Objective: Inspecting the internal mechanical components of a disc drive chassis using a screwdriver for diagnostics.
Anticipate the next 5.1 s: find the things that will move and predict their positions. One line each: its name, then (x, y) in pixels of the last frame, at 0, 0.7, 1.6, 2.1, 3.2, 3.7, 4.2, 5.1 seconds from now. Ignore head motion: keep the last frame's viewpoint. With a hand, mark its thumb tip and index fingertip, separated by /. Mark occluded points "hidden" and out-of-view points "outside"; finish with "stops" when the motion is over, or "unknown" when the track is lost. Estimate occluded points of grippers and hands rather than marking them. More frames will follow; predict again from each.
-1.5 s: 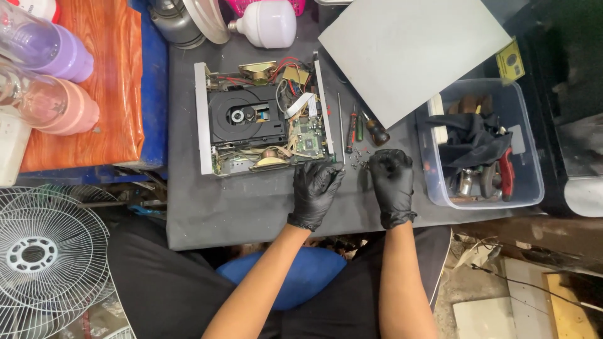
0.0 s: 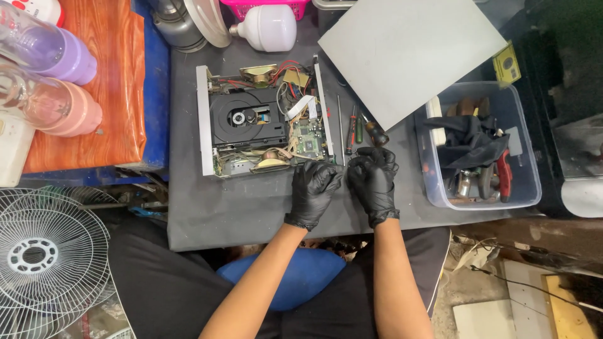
small metal screw: hidden (354, 163) (344, 168) hidden (357, 169) (341, 169) hidden hidden
left hand: (339, 174)/(337, 171) (341, 172)/(338, 169) (339, 171)/(338, 162) (335, 172)/(334, 166) (336, 173)/(334, 165) (328, 174)/(328, 167) (309, 183)/(303, 187) (230, 192)/(213, 176)
right hand: (354, 170)/(353, 168) (355, 165)/(358, 163) (343, 172)/(352, 170) (366, 166)/(370, 162) (365, 170)/(365, 167) (341, 171)/(341, 169) (313, 181)/(314, 183) (274, 190)/(278, 185)

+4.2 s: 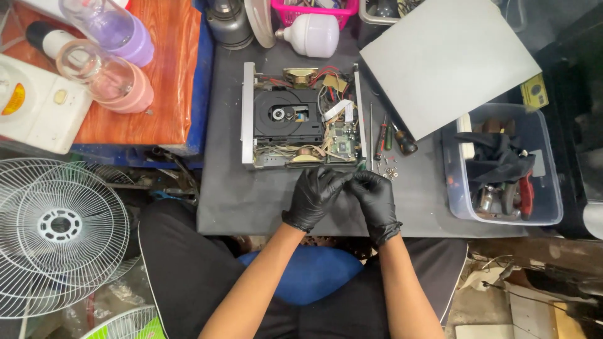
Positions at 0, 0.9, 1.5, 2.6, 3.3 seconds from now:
left hand: (344, 179)/(339, 183) (269, 180)/(258, 162) (284, 171)/(281, 167) (283, 172)/(280, 169) (279, 170)/(282, 167)
right hand: (345, 179)/(346, 181) (306, 184)/(311, 179) (282, 174)/(286, 171) (287, 175)/(290, 175) (286, 174)/(287, 171)

